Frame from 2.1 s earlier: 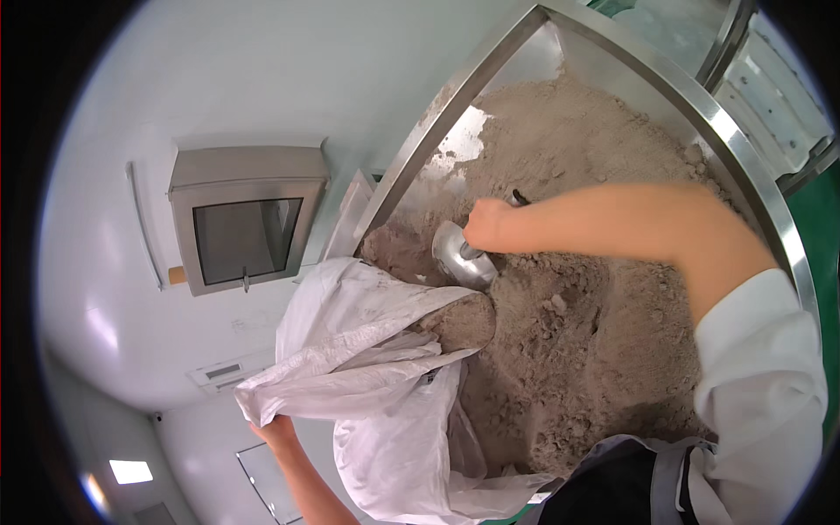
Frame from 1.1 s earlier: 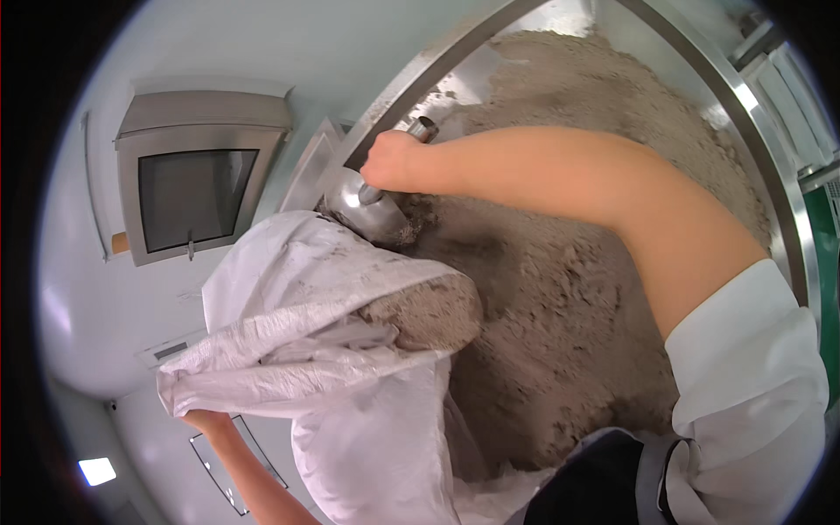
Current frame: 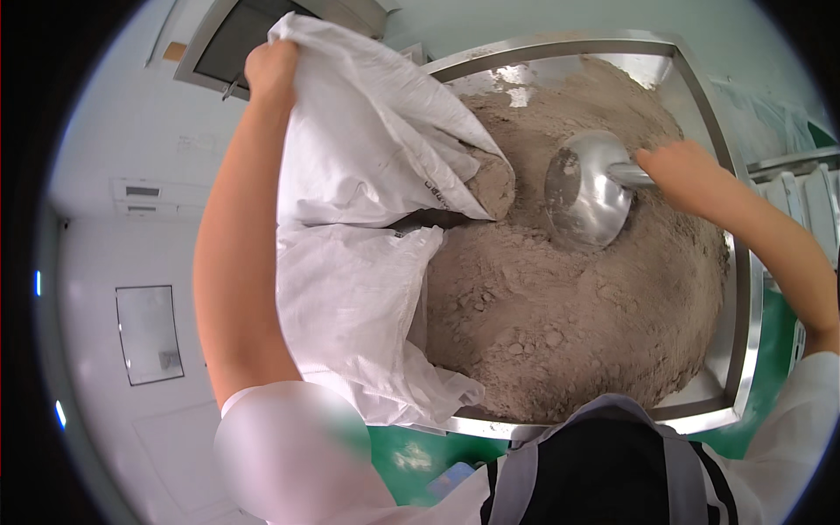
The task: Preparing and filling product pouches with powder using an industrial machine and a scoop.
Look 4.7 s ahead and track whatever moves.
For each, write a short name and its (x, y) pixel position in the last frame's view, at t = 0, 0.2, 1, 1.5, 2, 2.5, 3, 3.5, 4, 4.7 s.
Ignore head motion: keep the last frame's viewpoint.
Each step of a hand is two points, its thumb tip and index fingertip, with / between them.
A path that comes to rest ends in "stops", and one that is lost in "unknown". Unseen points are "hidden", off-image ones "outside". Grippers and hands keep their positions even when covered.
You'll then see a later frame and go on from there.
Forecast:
metal scoop: (593, 189) (594, 188) (602, 173) (607, 180) (576, 190) (586, 195) (611, 185) (568, 209) (483, 284) (528, 244)
white woven sack: (367, 138) (394, 138) (364, 137) (361, 137) (360, 135) (371, 132) (360, 131) stops
white woven sack: (352, 315) (352, 315) (352, 315) (352, 315) (352, 315) (352, 315) (352, 315) (352, 315) (334, 318) (344, 311)
left hand: (292, 40)/(292, 46) (393, 55)/(370, 49) (408, 208)/(416, 185) (367, 176)/(370, 170) (353, 157)/(352, 147) (414, 225)/(434, 206) (403, 230)/(407, 209) (440, 414)/(406, 409) (415, 385)/(378, 364) (426, 419)/(386, 413)
right hand: (669, 181)/(656, 167) (673, 181)/(657, 165) (685, 186)/(673, 171) (691, 202)/(680, 182) (668, 214)/(662, 192) (673, 229)/(670, 207) (699, 242)/(692, 217) (671, 243)/(646, 209) (566, 280)/(537, 262) (606, 218)/(578, 210)

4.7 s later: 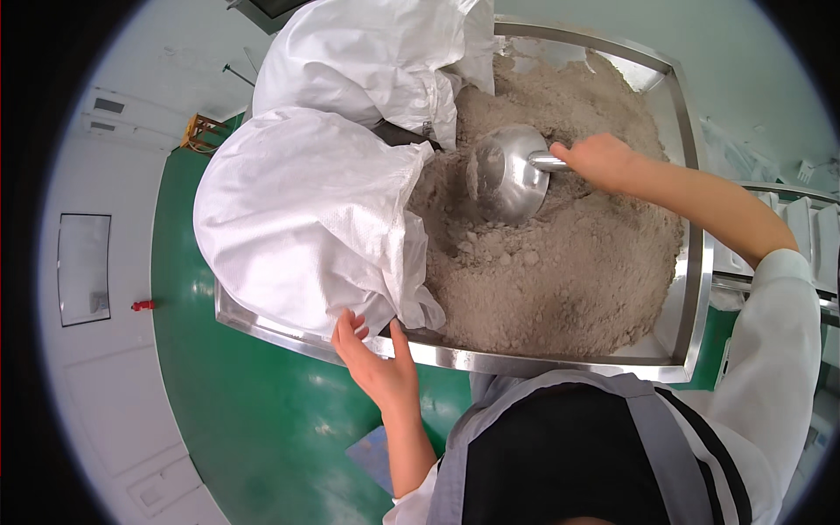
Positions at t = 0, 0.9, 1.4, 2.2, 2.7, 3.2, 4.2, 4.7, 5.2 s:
metal scoop: (513, 173) (578, 108) (541, 117) (582, 96) (546, 104) (473, 89) (378, 38) (402, 31) (426, 64)
left hand: (392, 325)/(351, 310) (419, 355)/(410, 346) (416, 352)/(408, 344) (422, 355)/(416, 345) (461, 359)/(455, 350) (385, 378)/(379, 369) (273, 390)/(273, 386) (272, 371)/(274, 367) (276, 387)/(276, 383)
right hand: (588, 165)/(565, 154) (664, 170)/(653, 155) (628, 162)/(615, 138) (637, 178)/(634, 165) (603, 178)/(605, 162) (531, 187)/(533, 174) (441, 101)/(450, 71) (463, 101)/(473, 72) (490, 108)/(494, 93)

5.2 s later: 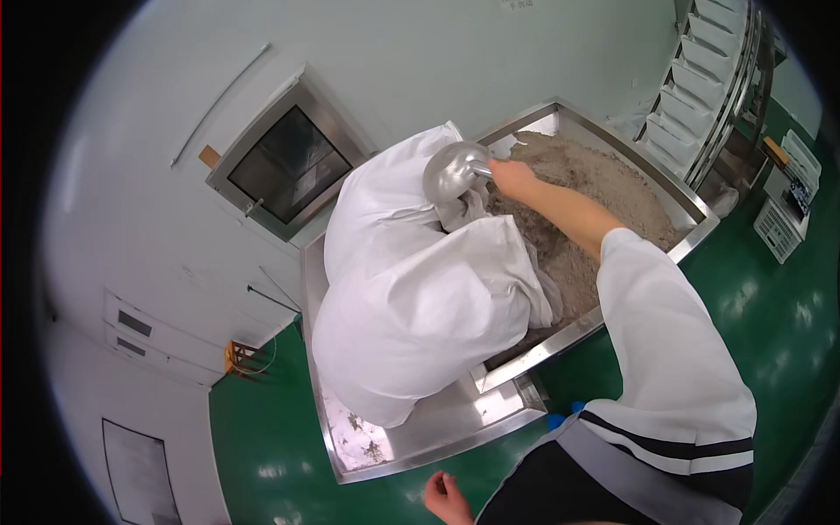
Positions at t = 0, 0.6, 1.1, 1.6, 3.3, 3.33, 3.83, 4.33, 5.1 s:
metal scoop: (457, 173) (482, 159) (491, 169) (538, 165) (546, 164) (540, 167) (306, 273) (334, 440) hidden
white woven sack: (420, 315) (420, 315) (420, 315) (399, 307) (413, 310) stops
left hand: (447, 478)/(445, 476) (473, 476)/(471, 476) (477, 407)/(475, 409) (450, 339)/(456, 341) (504, 343)/(505, 340) (506, 345)/(509, 345) (470, 438)/(461, 413) (408, 501)/(412, 497) (611, 377)/(632, 371)
right hand: (499, 177)/(496, 169) (514, 158)/(511, 151) (530, 191)/(526, 179) (575, 220)/(577, 206) (572, 235)/(576, 223) (570, 235)/(573, 223) (385, 336)/(387, 308) (375, 448)/(368, 439) (625, 399)/(636, 366)

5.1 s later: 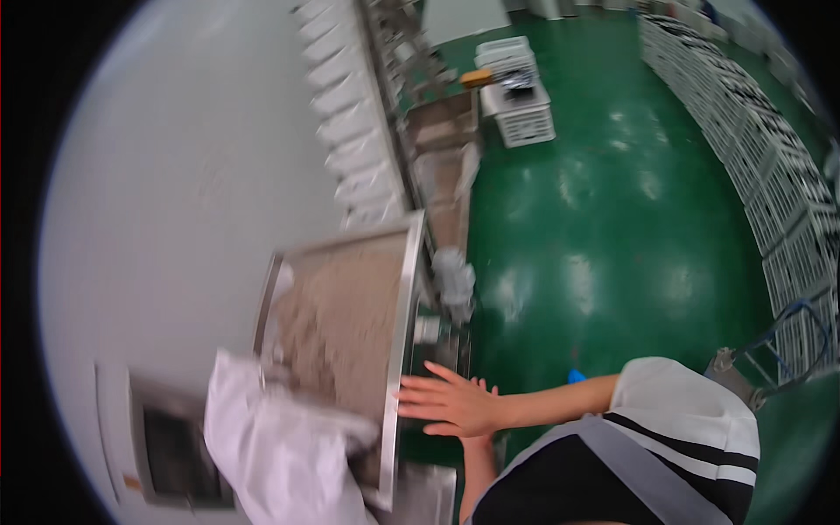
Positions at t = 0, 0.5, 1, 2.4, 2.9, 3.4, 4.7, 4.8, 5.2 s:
left hand: (446, 405)/(462, 380) (503, 186)/(498, 184) (570, 55)/(581, 56) (528, 52)/(529, 54) (500, 41)/(501, 43) (516, 48)/(518, 49) (505, 70)/(506, 70) stops
right hand: (431, 426)/(405, 404) (497, 186)/(483, 195) (605, 106)/(609, 109) (576, 39)/(577, 40) (540, 31)/(541, 33) (484, 32)/(484, 33) (460, 53)/(459, 54) (463, 49)/(462, 50) (471, 42)/(471, 43)

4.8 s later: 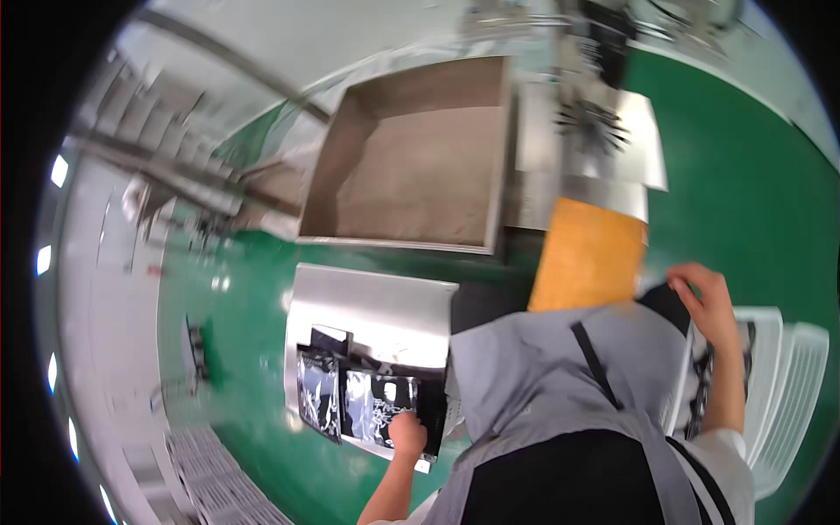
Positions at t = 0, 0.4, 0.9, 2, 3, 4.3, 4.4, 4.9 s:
black printed pouch: (381, 407) (383, 396) (351, 405) (594, 189) (582, 189) (657, 244) (654, 235) (669, 219)
left hand: (420, 420)/(417, 423) (414, 401)/(403, 410) (327, 391)/(333, 394) (623, 213)/(622, 214) (612, 199)/(606, 214) (687, 380)/(682, 375) (685, 381)/(679, 372) (579, 134)/(582, 153)
right hand: (685, 282)/(680, 271) (737, 369)/(732, 359) (747, 375)/(744, 363) (623, 232)/(614, 194) (617, 204)/(615, 199) (576, 231)/(598, 185) (581, 223)/(606, 176) (645, 262)/(650, 198)

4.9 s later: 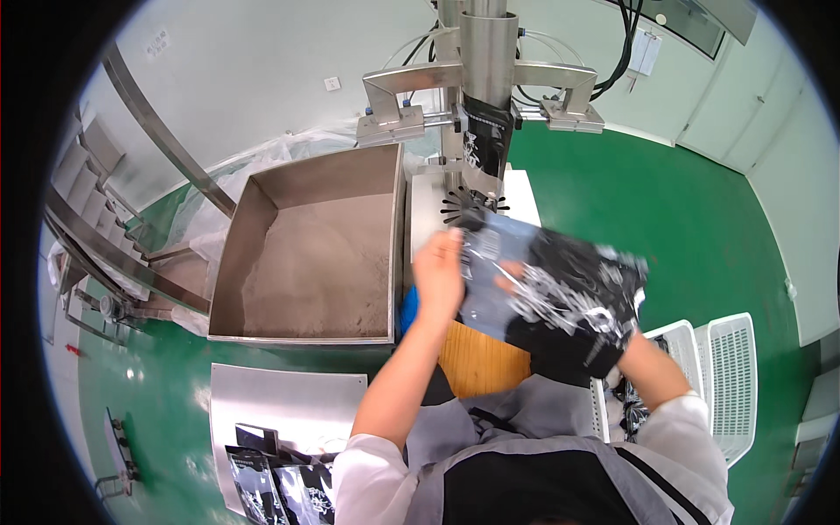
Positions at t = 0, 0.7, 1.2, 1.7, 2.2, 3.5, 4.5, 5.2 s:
black printed pouch: (549, 289) (610, 234) (565, 239) (574, 283) (607, 382) (497, 145) stops
black printed pouch: (484, 147) (484, 147) (484, 147) (485, 193) (495, 320) (498, 310) stops
left hand: (460, 230)/(463, 246) (422, 187)/(430, 194) (469, 233)/(456, 221) (502, 246)/(460, 222) (511, 358)/(472, 326) (472, 145)/(470, 135) (486, 210)/(481, 191) (393, 263)/(377, 256)
right hand: (532, 330)/(528, 276) (666, 237)/(667, 239) (517, 195)/(528, 183) (496, 197)/(513, 206) (529, 353)/(542, 348) (500, 153)/(511, 162) (543, 188)/(547, 183) (586, 311)/(584, 305)

